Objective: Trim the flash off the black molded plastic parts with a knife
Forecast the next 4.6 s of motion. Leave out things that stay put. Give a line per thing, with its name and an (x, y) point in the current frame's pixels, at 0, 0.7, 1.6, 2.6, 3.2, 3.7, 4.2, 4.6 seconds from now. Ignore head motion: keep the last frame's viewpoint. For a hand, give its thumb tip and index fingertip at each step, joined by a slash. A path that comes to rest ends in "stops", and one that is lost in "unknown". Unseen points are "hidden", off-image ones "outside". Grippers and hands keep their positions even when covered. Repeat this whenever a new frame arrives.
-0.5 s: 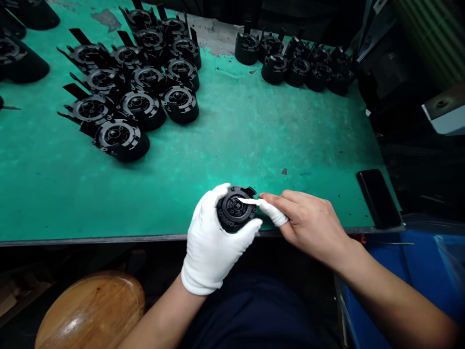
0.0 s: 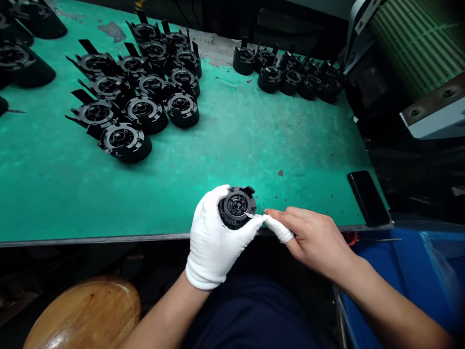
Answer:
small trimming knife: (260, 217) (269, 213) (256, 200) (258, 219) (256, 220) (258, 221) (261, 207) (241, 208)
round black molded plastic part: (237, 207) (241, 209) (232, 201) (237, 206) (238, 207) (241, 208) (213, 211) (213, 210)
left hand: (257, 218)/(229, 190) (261, 219)/(233, 193) (244, 219)/(232, 177) (256, 222)/(230, 187) (255, 224)/(231, 185) (257, 226)/(233, 184) (234, 230)/(200, 178) (235, 222)/(203, 181)
right hand: (281, 227)/(267, 214) (284, 223)/(271, 211) (282, 207)/(264, 198) (280, 233)/(256, 220) (280, 233)/(255, 224) (277, 234)/(256, 231) (279, 216)/(261, 207) (263, 217)/(244, 204)

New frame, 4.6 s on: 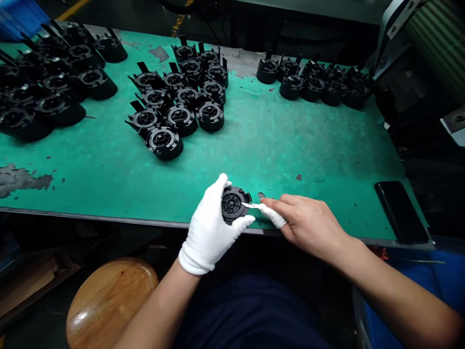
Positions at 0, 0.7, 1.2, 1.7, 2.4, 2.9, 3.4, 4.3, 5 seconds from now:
small trimming knife: (257, 207) (261, 207) (259, 204) (257, 205) (257, 205) (259, 203) (266, 214) (258, 214) (257, 215)
round black molded plastic part: (232, 205) (236, 205) (240, 206) (239, 206) (240, 206) (243, 207) (237, 208) (241, 207) (235, 206)
left hand: (251, 218)/(225, 178) (256, 215)/(226, 181) (255, 212)/(229, 184) (255, 212)/(229, 185) (255, 212)/(230, 187) (255, 213)/(231, 188) (250, 221)/(235, 184) (249, 221)/(246, 184) unknown
right hand: (279, 216)/(261, 203) (278, 215)/(263, 203) (271, 213)/(260, 201) (274, 214)/(261, 201) (275, 214)/(261, 200) (273, 213)/(261, 200) (285, 229)/(266, 215) (283, 226)/(259, 217) (281, 222)/(264, 226)

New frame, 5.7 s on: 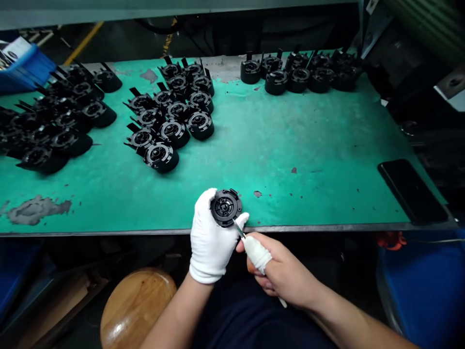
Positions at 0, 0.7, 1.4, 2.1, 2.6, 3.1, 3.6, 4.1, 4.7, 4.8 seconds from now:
small trimming knife: (246, 239) (284, 232) (243, 207) (255, 179) (256, 227) (264, 236) (243, 235) (241, 231) (268, 243) (272, 238)
round black molded plastic part: (225, 207) (224, 206) (213, 202) (212, 200) (219, 229) (224, 228) (228, 233) (227, 232) (235, 248) (244, 251)
left hand: (243, 215)/(213, 191) (239, 215)/(210, 190) (231, 210)/(199, 179) (228, 208)/(202, 179) (193, 216)/(209, 195) (233, 222)/(225, 212) (222, 222)/(220, 222) (222, 227)/(221, 224) (212, 241)/(214, 226) (215, 287)/(205, 224)
right hand: (244, 256)/(236, 255) (289, 222)/(278, 243) (257, 212)/(243, 202) (269, 191)/(257, 182) (237, 250)/(234, 215) (261, 248)/(250, 243) (248, 237)/(243, 257) (245, 231)/(248, 250) (249, 242)/(241, 234) (250, 241)/(243, 243)

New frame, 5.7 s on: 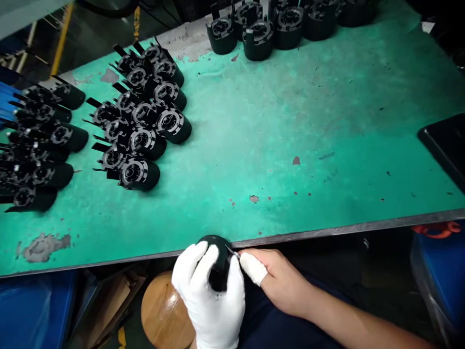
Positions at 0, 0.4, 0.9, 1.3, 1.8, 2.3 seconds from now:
left hand: (232, 259)/(214, 251) (230, 257)/(219, 255) (232, 258)/(222, 256) (232, 258)/(223, 261) (232, 258)/(221, 259) (233, 263)/(230, 269)
right hand: (244, 261)/(240, 280) (242, 254)/(237, 272) (243, 253)/(239, 271) (241, 250)/(241, 269) (241, 251)/(249, 274) (243, 256)/(240, 273)

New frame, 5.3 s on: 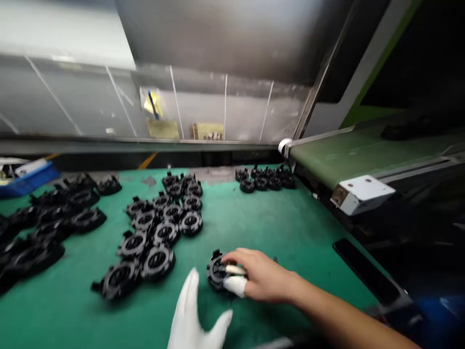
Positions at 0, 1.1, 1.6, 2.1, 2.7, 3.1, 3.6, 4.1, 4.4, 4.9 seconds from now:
small trimming knife: (234, 269) (275, 295) (282, 290) (245, 303) (261, 259) (234, 305) (255, 240) (251, 267) (251, 286) (242, 319)
round black molded plastic part: (220, 271) (245, 324) (229, 336) (230, 334) (222, 335) (215, 336) (218, 330) (219, 328) (218, 339) (223, 331)
right hand: (236, 280)/(228, 263) (298, 302)/(279, 284) (291, 303)/(272, 287) (256, 303)/(246, 294) (274, 263)/(264, 256) (247, 306)/(236, 297) (263, 248)/(257, 243) (263, 271)/(256, 263) (265, 292)/(253, 284) (272, 323)/(245, 308)

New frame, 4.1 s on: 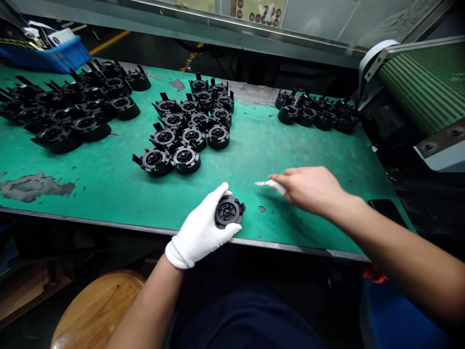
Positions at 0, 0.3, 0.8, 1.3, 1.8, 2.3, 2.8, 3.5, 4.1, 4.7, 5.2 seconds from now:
small trimming knife: (266, 183) (262, 197) (247, 216) (246, 216) (250, 215) (248, 216) (248, 217) (247, 217) (246, 217) (258, 212) (241, 218)
left hand: (237, 226)/(226, 186) (231, 236)/(226, 190) (251, 227)/(229, 188) (249, 226)/(229, 192) (252, 233)/(233, 191) (251, 233)/(234, 191) (251, 233)/(235, 191) (252, 232)/(234, 191) (252, 231)/(234, 191) (244, 242)/(241, 191) (252, 230)/(223, 191)
right hand: (279, 189)/(272, 182) (276, 203)/(264, 196) (274, 225)/(252, 210) (272, 230)/(255, 214) (264, 220)/(253, 214) (267, 222)/(252, 213) (268, 226)/(253, 216) (263, 227)/(254, 217) (264, 227)/(256, 221) (269, 222)/(259, 216) (257, 224)/(247, 218)

